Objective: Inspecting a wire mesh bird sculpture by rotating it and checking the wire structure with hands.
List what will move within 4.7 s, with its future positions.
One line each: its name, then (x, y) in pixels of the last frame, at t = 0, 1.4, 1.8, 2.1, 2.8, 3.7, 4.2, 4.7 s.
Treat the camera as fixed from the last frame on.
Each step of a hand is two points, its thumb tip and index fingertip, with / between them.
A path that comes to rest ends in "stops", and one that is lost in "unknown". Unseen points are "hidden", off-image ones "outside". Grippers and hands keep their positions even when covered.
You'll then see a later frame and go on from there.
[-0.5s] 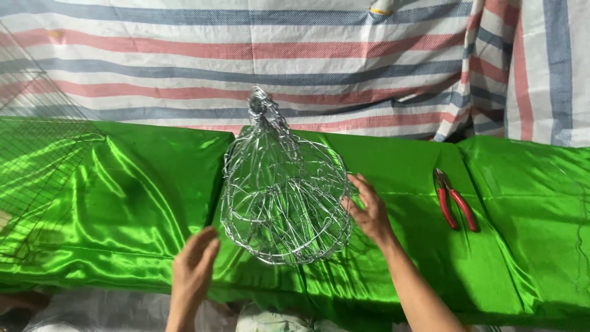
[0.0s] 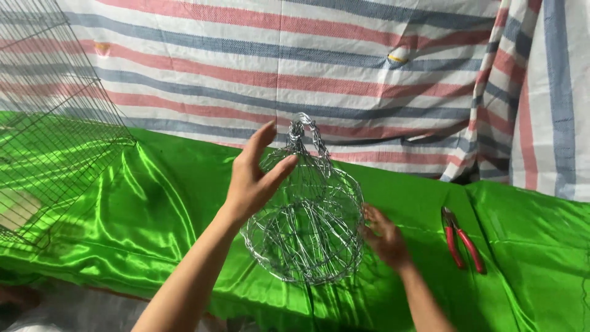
silver wire mesh bird sculpture: (303, 210) (298, 212) (303, 211) (306, 206) (308, 205) (292, 213) stops
left hand: (298, 162)/(274, 124) (315, 141)/(313, 137) (320, 140)/(315, 137) (322, 124)/(315, 134) (287, 71)/(302, 108) (312, 111)/(313, 137) (312, 115)/(312, 137) (309, 119)/(309, 139)
right hand: (356, 229)/(364, 206) (299, 141)/(313, 154) (303, 160)/(309, 159) (370, 148)/(357, 142) (378, 199)/(376, 195) (324, 196)/(323, 193) (323, 191)/(322, 187) (328, 183)/(331, 164)

